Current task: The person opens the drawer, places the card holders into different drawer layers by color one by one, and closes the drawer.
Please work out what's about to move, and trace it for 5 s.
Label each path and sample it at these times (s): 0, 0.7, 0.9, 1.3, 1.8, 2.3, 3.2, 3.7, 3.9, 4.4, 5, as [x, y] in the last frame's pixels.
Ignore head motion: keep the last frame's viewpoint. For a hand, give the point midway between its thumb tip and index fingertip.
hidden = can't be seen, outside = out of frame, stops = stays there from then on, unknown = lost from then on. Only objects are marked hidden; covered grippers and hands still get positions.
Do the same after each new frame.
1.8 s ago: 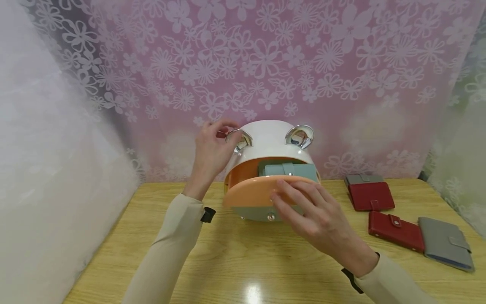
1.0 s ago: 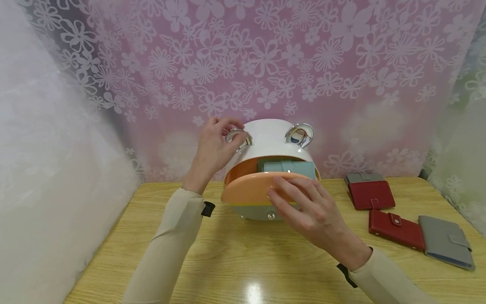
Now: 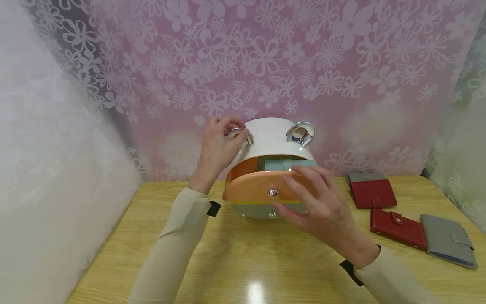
orange drawer: [270, 187] [270, 187] [270, 187] [272, 186] [273, 179] [273, 175] [273, 171] stops
teal card holder: [290, 166] [281, 167] [279, 164] [279, 164] [279, 164] hidden hidden hidden hidden hidden hidden
right hand: [284, 189] [299, 179] [292, 187] [272, 200] [276, 188] [275, 185] [274, 183] [272, 183] [273, 188] [274, 188] [273, 195]

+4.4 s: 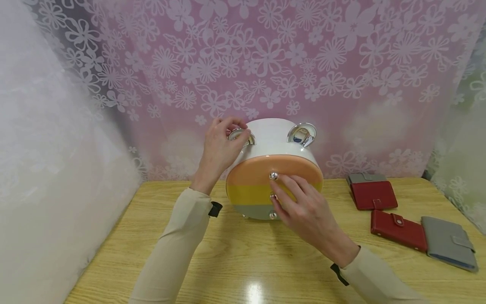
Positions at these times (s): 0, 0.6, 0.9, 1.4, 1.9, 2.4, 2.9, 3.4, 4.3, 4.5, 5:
right hand: [275, 189] [275, 195] [273, 200] [275, 202] [277, 199] [278, 200] [277, 201] [277, 202] [278, 207] [277, 208] [276, 214]

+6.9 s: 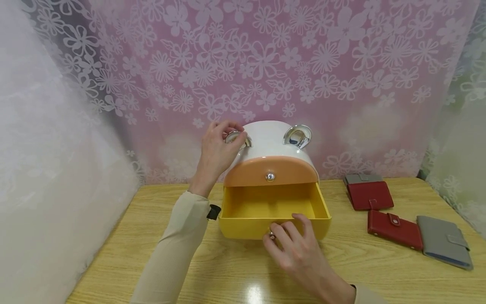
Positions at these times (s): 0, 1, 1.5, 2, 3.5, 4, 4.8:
red card holder: [395, 230] [395, 230] [395, 230] [395, 230] [395, 230] [395, 230] [375, 226]
right hand: [275, 235] [278, 248] [293, 240] [321, 226] [366, 214] [369, 214] [378, 227]

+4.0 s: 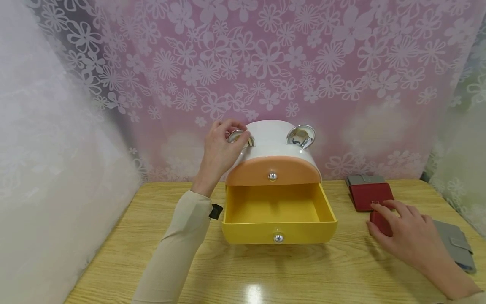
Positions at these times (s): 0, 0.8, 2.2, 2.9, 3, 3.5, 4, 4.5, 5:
red card holder: [385, 225] [380, 228] [378, 220] [380, 203] [378, 201] [365, 195] [352, 193] [330, 192] [305, 196]
right hand: [372, 215] [381, 229] [383, 221] [384, 202] [384, 202] [387, 205] [376, 203] [349, 206] [321, 212]

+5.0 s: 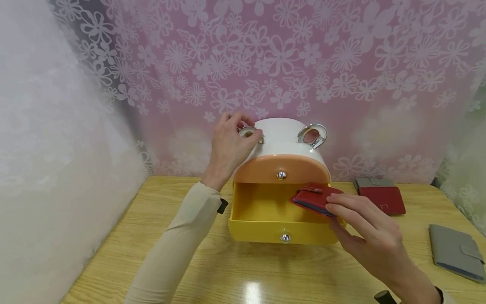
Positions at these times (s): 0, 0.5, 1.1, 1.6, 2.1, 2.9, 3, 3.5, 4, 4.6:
red card holder: [317, 199] [293, 208] [293, 203] [291, 207] stops
right hand: [332, 217] [307, 218] [309, 208] [318, 207] [333, 201] [365, 188] [367, 188] [375, 186] [376, 191] [376, 196]

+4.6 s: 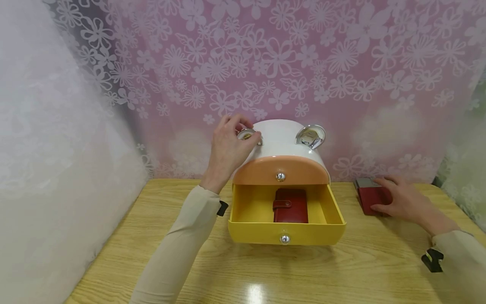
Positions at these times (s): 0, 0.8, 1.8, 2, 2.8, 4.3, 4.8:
red card holder: [377, 200] [376, 201] [376, 206] [374, 204] [378, 205] [350, 199] [338, 200]
right hand: [375, 195] [379, 198] [381, 201] [382, 205] [388, 207] [375, 200] [357, 203]

